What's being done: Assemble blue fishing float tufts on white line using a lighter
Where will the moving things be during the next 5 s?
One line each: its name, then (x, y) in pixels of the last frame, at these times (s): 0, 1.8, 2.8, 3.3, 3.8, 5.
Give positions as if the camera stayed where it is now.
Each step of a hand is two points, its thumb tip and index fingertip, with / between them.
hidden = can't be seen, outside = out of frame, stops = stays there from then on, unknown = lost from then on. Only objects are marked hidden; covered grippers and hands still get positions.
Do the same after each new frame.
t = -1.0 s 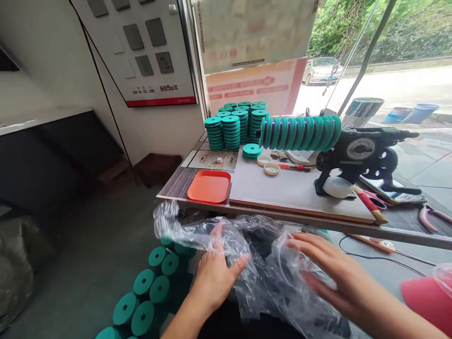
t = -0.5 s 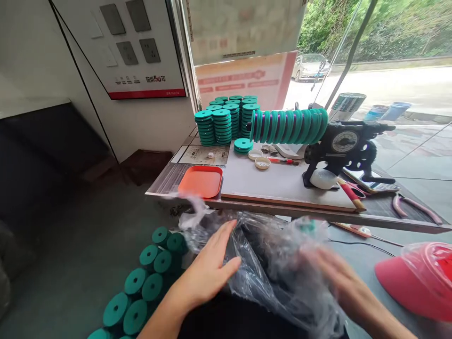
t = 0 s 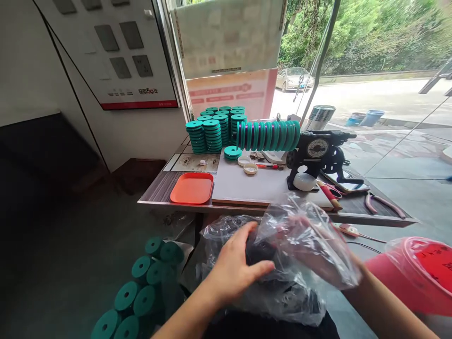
clear zip bag with red stripe: hidden (265, 251) (252, 239) (248, 248) stops
small spiky black cluster: hidden (244, 241) (251, 233) (241, 230) (228, 221) (248, 229)
spiky black cluster: hidden hidden (274, 217) (283, 209) (263, 206) (270, 236)
left hand: (264, 262)/(257, 235) (228, 232)/(239, 221) (237, 244)/(265, 230) (237, 233)/(251, 221) (231, 224)/(238, 213) (251, 233)/(255, 224)

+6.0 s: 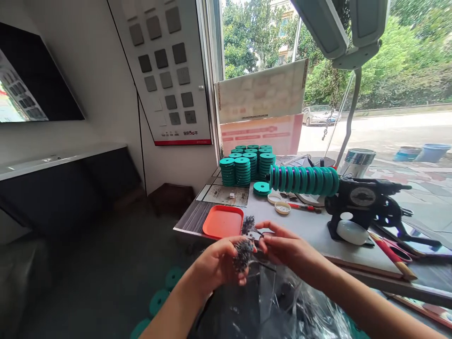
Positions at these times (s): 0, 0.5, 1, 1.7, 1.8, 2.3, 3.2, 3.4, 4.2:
small spiky black cluster: (243, 254) (214, 194) (220, 200) (232, 194) (232, 196) (230, 202) (231, 202) (231, 202) (225, 200)
spiky black cluster: (249, 225) (227, 197) (228, 200) (238, 191) (238, 191) (237, 199) stops
left hand: (237, 258)/(253, 253) (222, 180)/(222, 181) (223, 191)/(221, 191) (235, 196)/(234, 196) (235, 196)/(234, 197) (233, 194)/(231, 195) (234, 196)/(235, 197) (234, 196)/(235, 197) (228, 191)/(227, 191)
right hand: (267, 232)/(261, 224) (227, 200)/(229, 201) (232, 201)/(235, 202) (242, 188)/(244, 195) (242, 187)/(244, 195) (244, 196)/(241, 193) (237, 197)/(235, 198) stops

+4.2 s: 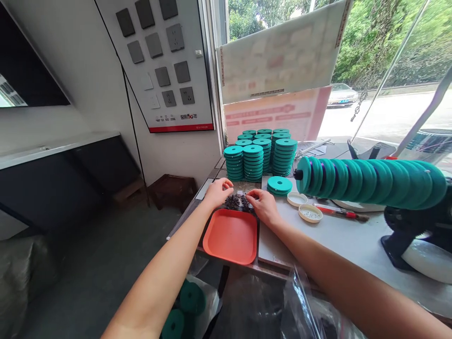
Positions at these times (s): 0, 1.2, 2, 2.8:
large clear plastic bag: (268, 309) (268, 309) outside outside
clear zip bag with red stripe: (311, 309) (311, 309) outside hidden
small spiky black cluster: (231, 202) (213, 198) stops
left hand: (234, 189)/(233, 188) (284, 265)/(277, 236) outside outside/(288, 318)
right hand: (248, 195)/(246, 198) outside/(322, 334) outside (321, 323)/(300, 307)

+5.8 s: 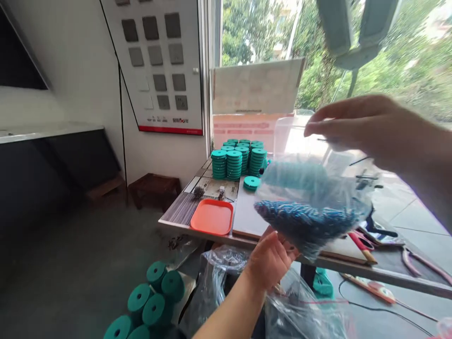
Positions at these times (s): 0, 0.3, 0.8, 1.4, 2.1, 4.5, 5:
large clear plastic bag: (247, 297) (247, 297) (247, 297) (247, 297) (247, 297) (251, 285) (255, 309)
zip bag of blue tufts: (311, 202) (276, 200) (251, 198) (228, 192) (207, 206) (198, 188) (198, 188)
left hand: (279, 236)/(282, 222) (267, 220)/(269, 217) (255, 223)/(248, 217) (231, 217)/(224, 208) (211, 175)/(204, 185) (238, 285)/(243, 289) (224, 288)/(237, 255)

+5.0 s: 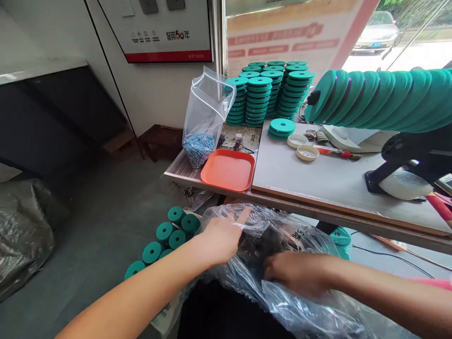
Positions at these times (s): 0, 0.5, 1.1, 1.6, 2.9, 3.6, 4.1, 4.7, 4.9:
large clear plastic bag: (272, 268) (267, 267) (228, 242) stops
small bag of green-silver beads: hidden hidden (261, 228) (230, 212) (206, 241) (247, 211) (243, 192) (234, 188) (234, 188)
left hand: (235, 241)/(250, 209) (243, 236)/(255, 226) (243, 225)/(245, 210) (215, 214)/(209, 196) (172, 248)/(174, 209) (231, 195)/(248, 192) (232, 182)/(248, 178) (232, 178)/(250, 169) (236, 179)/(253, 170)
right hand: (280, 273)/(267, 278) (253, 236)/(243, 235) (279, 202)/(261, 194) (254, 201)/(263, 209) (218, 212)/(220, 210) (212, 174)/(220, 175) (212, 173)/(212, 175) stops

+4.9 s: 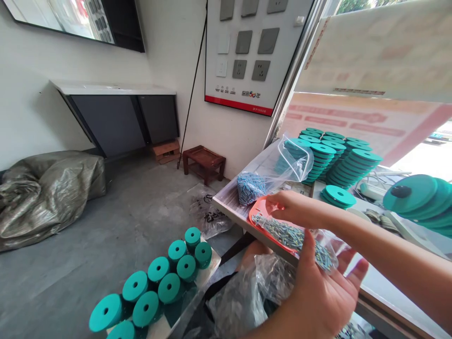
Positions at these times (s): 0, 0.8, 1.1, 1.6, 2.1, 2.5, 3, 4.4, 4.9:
small bag of green-silver beads: (297, 239) (302, 245) (302, 246) (306, 248) (307, 248) (314, 252) (330, 271) outside hidden
left hand: (302, 231)/(323, 229) (313, 239)/(334, 242) (314, 240)/(335, 240) (319, 245)/(344, 244) (325, 244)/(353, 247) (350, 268)/(355, 270) (348, 309)/(334, 267) outside unknown
right hand: (277, 213)/(272, 216) (287, 220)/(280, 223) (285, 219)/(279, 223) (288, 220)/(281, 223) (293, 220)/(286, 224) (316, 223)/(308, 227) (373, 267)/(369, 280) outside unknown

